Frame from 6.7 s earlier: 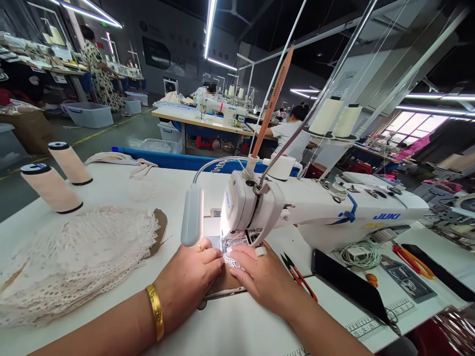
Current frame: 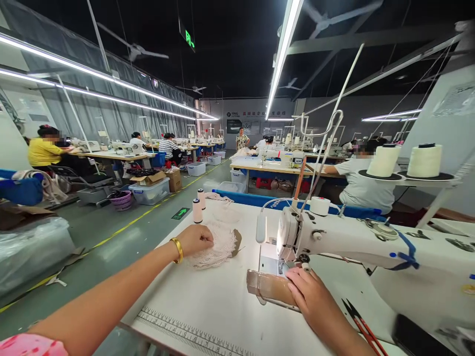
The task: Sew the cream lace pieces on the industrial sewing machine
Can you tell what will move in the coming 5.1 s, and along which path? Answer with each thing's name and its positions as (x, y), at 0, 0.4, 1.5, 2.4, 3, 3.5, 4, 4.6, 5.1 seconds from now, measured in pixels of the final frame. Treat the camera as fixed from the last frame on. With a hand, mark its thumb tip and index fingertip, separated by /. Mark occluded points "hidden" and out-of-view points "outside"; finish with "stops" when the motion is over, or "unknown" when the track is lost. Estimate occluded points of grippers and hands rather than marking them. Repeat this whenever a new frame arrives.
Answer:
cream lace piece: (215, 244) (229, 254) (274, 306) (278, 316) (279, 314) (276, 317) (282, 310) (284, 305) (285, 300)
left hand: (217, 241)/(213, 242) (235, 229)/(228, 238) (292, 292)/(275, 291) (281, 281)/(277, 290) (279, 280)/(287, 289) unknown
right hand: (291, 280)/(283, 279) (264, 307)/(257, 295) (285, 293)/(283, 278) (282, 281)/(284, 284) (283, 282)/(282, 279) (284, 287)/(289, 290) (289, 278)/(289, 278) (292, 278)/(284, 278) (293, 276)/(283, 273)

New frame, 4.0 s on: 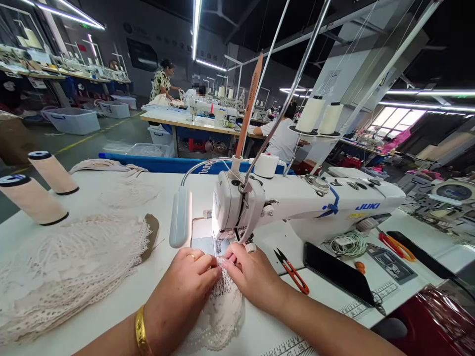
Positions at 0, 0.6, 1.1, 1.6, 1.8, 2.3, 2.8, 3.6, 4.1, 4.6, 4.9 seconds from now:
cream lace piece: (221, 307) (222, 297) (223, 289) (224, 287) (225, 286) (220, 265) (219, 257) (218, 264) (220, 267) (220, 256) (221, 256)
left hand: (214, 269)/(223, 277) (216, 268)/(221, 269) (216, 268)/(223, 265) (214, 267)/(222, 265) (213, 281)/(223, 269) (206, 264)/(210, 274) (211, 265)/(211, 273) (221, 273)/(205, 291) (224, 283)/(222, 303) (222, 267)/(223, 281) (216, 261)/(222, 272)
right hand: (227, 263)/(227, 264) (230, 262)/(221, 265) (232, 258)/(220, 259) (233, 256)/(221, 256) (234, 259)/(225, 259) (230, 264)/(227, 270) (230, 251)/(226, 262) (226, 262)/(224, 269) (223, 304)/(233, 295) (223, 282)/(237, 280) (215, 287)/(219, 259)

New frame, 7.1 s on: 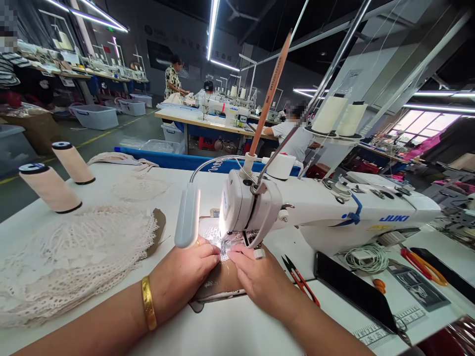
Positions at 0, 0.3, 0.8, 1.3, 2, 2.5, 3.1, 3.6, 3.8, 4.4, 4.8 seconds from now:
cream lace piece: (220, 243) (219, 240) (218, 239) (218, 237) (222, 280) (226, 286) (224, 276) (222, 261) (222, 256) (220, 245) (217, 237)
left hand: (212, 256)/(222, 263) (214, 255)/(222, 261) (213, 254)/(217, 264) (211, 253)/(218, 259) (212, 260)/(205, 275) (221, 272)/(223, 284) (217, 261)/(221, 270) (217, 284)/(223, 303) (216, 277)/(221, 297) (213, 258)/(224, 266) (215, 251)/(218, 258)
right hand: (245, 267)/(228, 262) (242, 264)/(227, 259) (243, 264)/(225, 252) (243, 262)/(226, 252) (247, 270)/(232, 275) (242, 275)/(229, 283) (245, 268)/(227, 269) (242, 285)/(232, 295) (240, 282)/(230, 290) (245, 268)/(227, 266) (245, 261)/(226, 251)

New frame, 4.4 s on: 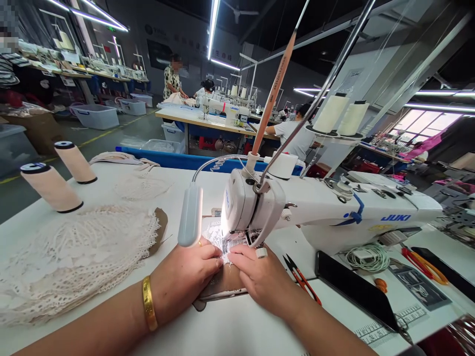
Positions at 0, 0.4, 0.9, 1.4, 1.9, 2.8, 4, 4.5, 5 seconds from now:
cream lace piece: (222, 244) (219, 236) (212, 242) (182, 306) (204, 293) (211, 283) (215, 282) (219, 282) (218, 276)
left hand: (215, 256)/(226, 265) (217, 250)/(220, 257) (201, 242)/(207, 249) (204, 261)/(206, 257) (204, 262)/(200, 260) (226, 259)/(218, 273) (218, 252)/(218, 250) (221, 261)/(225, 271) (221, 257)/(225, 263)
right hand: (247, 267)/(229, 265) (246, 260)/(228, 250) (239, 268)/(220, 267) (194, 316)/(181, 310) (233, 272)/(221, 278) (227, 267)/(227, 262) (232, 257)/(230, 262) (238, 267)/(228, 274) (241, 263)/(227, 264)

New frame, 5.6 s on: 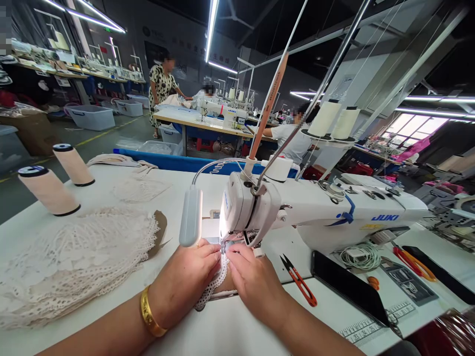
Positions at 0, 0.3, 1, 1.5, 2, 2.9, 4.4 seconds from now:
cream lace piece: (217, 274) (218, 269) (222, 262) (218, 254) (215, 258) (215, 247) (211, 243)
left hand: (221, 257)/(224, 262) (219, 255)/(224, 258) (222, 262)/(216, 269) (214, 254)/(216, 264) (212, 273)/(212, 294) (213, 263)/(221, 276) (208, 248)/(208, 257)
right hand: (238, 262)/(226, 265) (236, 261)/(225, 257) (232, 261)/(230, 271) (230, 252)/(229, 264) (233, 273)/(236, 286) (236, 262)/(228, 262) (229, 271)/(217, 268)

